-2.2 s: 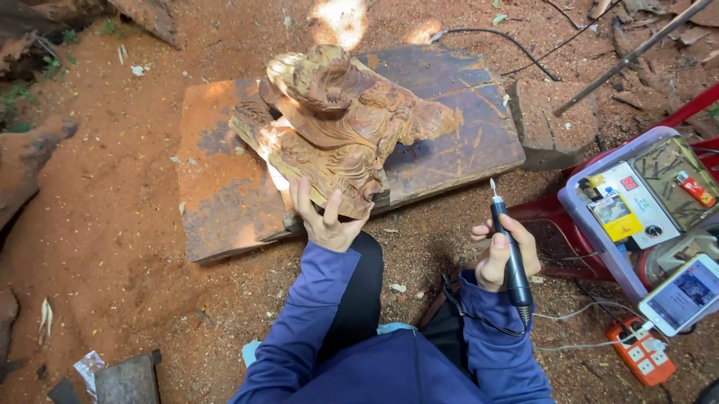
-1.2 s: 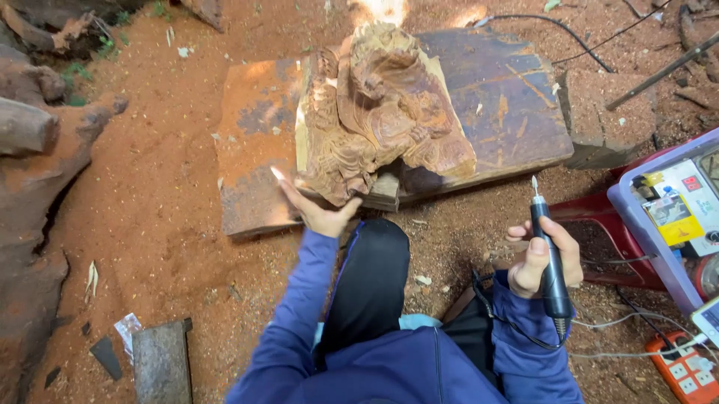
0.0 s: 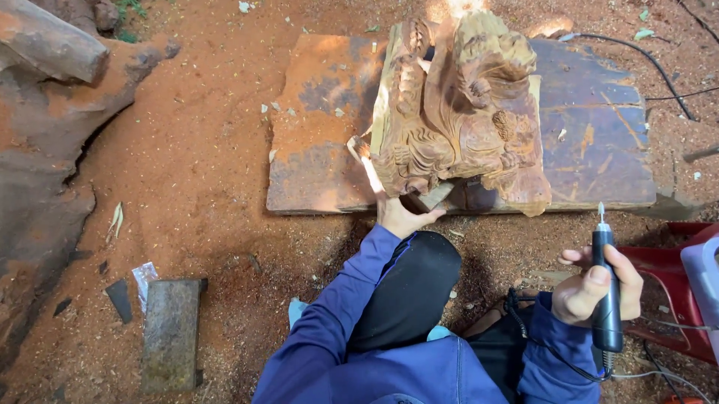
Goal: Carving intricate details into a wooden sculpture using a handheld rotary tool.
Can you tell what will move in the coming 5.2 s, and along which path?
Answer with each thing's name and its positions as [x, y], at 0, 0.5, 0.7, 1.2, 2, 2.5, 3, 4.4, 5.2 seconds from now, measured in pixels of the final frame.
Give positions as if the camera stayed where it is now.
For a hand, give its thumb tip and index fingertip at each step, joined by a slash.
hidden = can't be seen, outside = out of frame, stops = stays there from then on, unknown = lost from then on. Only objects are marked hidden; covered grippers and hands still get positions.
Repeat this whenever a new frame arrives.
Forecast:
black handheld rotary tool: [606, 290] [602, 304] [598, 312] [554, 309] [509, 285] [478, 270] [458, 259] [465, 260] [490, 263]
small wooden support block: [433, 195] [413, 196] [404, 204] stops
left hand: [444, 210]/[411, 219] [416, 215]/[356, 144] [384, 218]/[353, 184] [487, 285]/[501, 275] [498, 235]/[511, 235] [464, 215]/[492, 220] [456, 205]/[485, 220] [467, 208]/[493, 219] [472, 204]/[481, 209]
right hand: [601, 270]/[613, 250] [596, 283]/[609, 263] [591, 293]/[604, 268] [533, 295]/[558, 265] [480, 297]/[509, 246] [454, 253]/[463, 229] [441, 237]/[443, 220] [449, 234]/[454, 219] [465, 224]/[475, 208]

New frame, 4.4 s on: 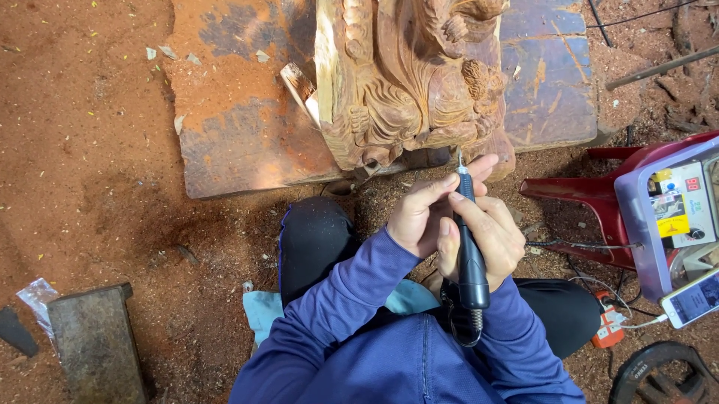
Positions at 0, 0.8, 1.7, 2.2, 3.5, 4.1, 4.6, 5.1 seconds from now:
black handheld rotary tool: [470, 247] [500, 247] [498, 243] [501, 235] [524, 240] [506, 236] [515, 237] [516, 236]
left hand: [457, 177]/[486, 187] [473, 178]/[486, 184] [479, 165]/[488, 183] [471, 159]/[478, 178] [484, 166]/[491, 181] [469, 163]/[476, 179] [477, 158]/[486, 174] [484, 157]/[491, 175]
right hand: [447, 217]/[449, 197] [464, 202]/[473, 180] [467, 191]/[475, 176] [464, 191]/[470, 173] [478, 192]/[479, 178] [464, 182]/[469, 168] [473, 183]/[477, 169] [478, 182]/[483, 168]

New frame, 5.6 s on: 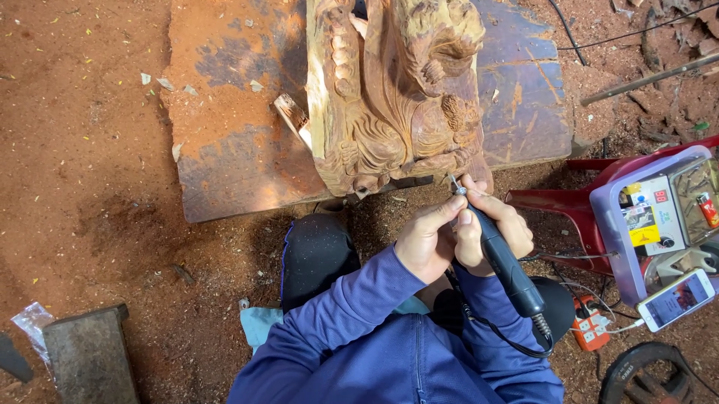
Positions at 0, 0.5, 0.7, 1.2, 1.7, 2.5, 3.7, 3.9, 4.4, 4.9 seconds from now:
black handheld rotary tool: [501, 258] [501, 256] [499, 256] [504, 254] [507, 254] [514, 262] [485, 245] [481, 244] [474, 248] [466, 247]
left hand: [471, 187]/[478, 200] [458, 195]/[468, 208] [463, 189]/[474, 203] [468, 189]/[481, 197] [473, 191]/[483, 196] [485, 203]/[490, 205] [459, 205]/[479, 200] [456, 203]/[476, 201] [450, 202]/[469, 206] [444, 204]/[466, 199]
right hand: [464, 208]/[468, 195] [460, 209]/[462, 197] [457, 208]/[461, 195] [465, 208]/[469, 191] [467, 207]/[470, 192] [488, 218]/[493, 198] [485, 268]/[483, 221] [481, 268]/[478, 219] [474, 274]/[471, 220] [466, 273]/[464, 220]

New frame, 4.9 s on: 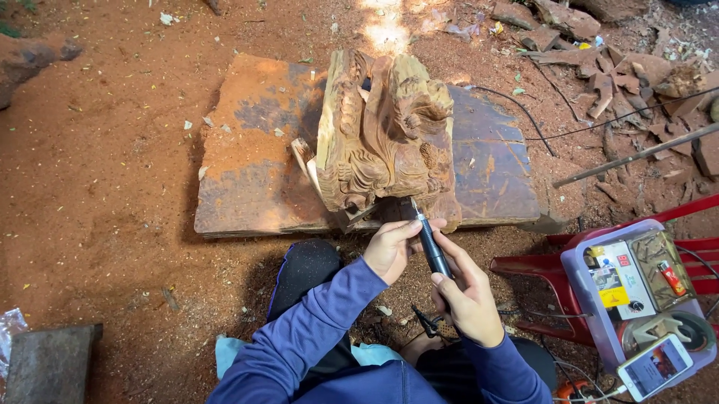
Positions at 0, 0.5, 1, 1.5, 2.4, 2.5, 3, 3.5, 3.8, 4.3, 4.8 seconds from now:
black handheld rotary tool: [435, 254] [449, 261] [415, 260] [416, 254] [414, 252] [414, 252] [415, 251] [416, 249] [415, 248] [413, 247] [441, 275]
left hand: [420, 223]/[439, 223] [448, 232]/[453, 240] [420, 244]/[421, 234] [416, 236]/[418, 227] [413, 233]/[417, 227] [414, 234]/[416, 227] [415, 233]/[418, 226] [416, 232]/[419, 224] [416, 231]/[419, 222] [416, 230]/[418, 222] [435, 246]/[448, 246]
right hand: [434, 275]/[435, 232] [446, 273]/[452, 242] [406, 272]/[427, 245] [408, 259]/[428, 235] [406, 259]/[425, 234] [409, 258]/[428, 232] [409, 258]/[427, 232] [407, 256]/[425, 231] [407, 254]/[424, 229] [404, 255]/[422, 230] [437, 292]/[446, 251]

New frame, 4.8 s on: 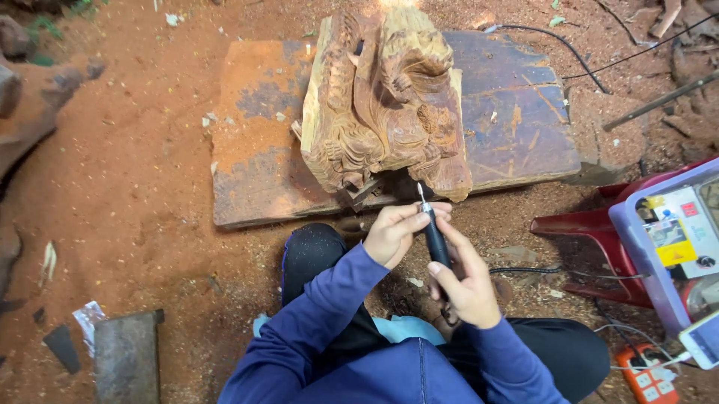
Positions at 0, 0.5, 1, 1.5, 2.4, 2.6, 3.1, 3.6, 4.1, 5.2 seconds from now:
black handheld rotary tool: [438, 247] [428, 234] [429, 233] [428, 233] [436, 232] [437, 232] [447, 229] [445, 226] [445, 225] [450, 225]
left hand: [428, 217]/[445, 215] [415, 197]/[431, 197] [417, 197]/[432, 197] [416, 195]/[431, 196] [424, 197]/[437, 197] [425, 198]/[438, 198] [425, 197]/[441, 195] [423, 194]/[438, 193] [427, 195]/[441, 191] [432, 193]/[445, 190]
right hand: [434, 265]/[442, 220] [421, 252]/[422, 198] [420, 253]/[425, 201] [421, 252]/[425, 200] [433, 253]/[435, 205] [433, 252]/[435, 201] [446, 251]/[434, 198] [441, 246]/[429, 198] [448, 247]/[434, 199] [453, 247]/[443, 198]

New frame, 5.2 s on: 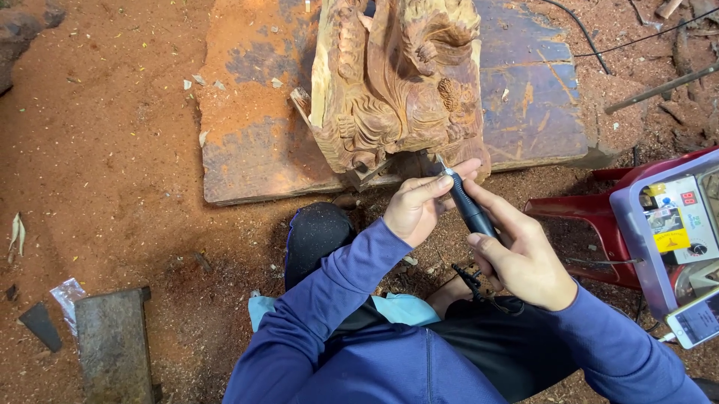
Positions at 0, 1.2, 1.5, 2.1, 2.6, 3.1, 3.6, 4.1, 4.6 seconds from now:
black handheld rotary tool: [472, 213] [477, 211] [479, 211] [483, 210] [485, 210] [487, 209] [502, 223] [460, 223] [444, 218]
left hand: [453, 178]/[467, 175] [459, 177]/[470, 169] [463, 175]/[473, 168] [468, 176]/[477, 168] [470, 176]/[477, 169] [475, 177]/[482, 171] [491, 190]/[510, 182] [438, 187]/[460, 187] [428, 181]/[450, 186]
right hand: [475, 237]/[466, 184] [478, 234]/[470, 179] [480, 232]/[472, 178] [483, 233]/[474, 178] [485, 233]/[477, 177] [489, 233]/[482, 177] [498, 245]/[498, 193] [457, 239]/[454, 192] [444, 238]/[443, 188]

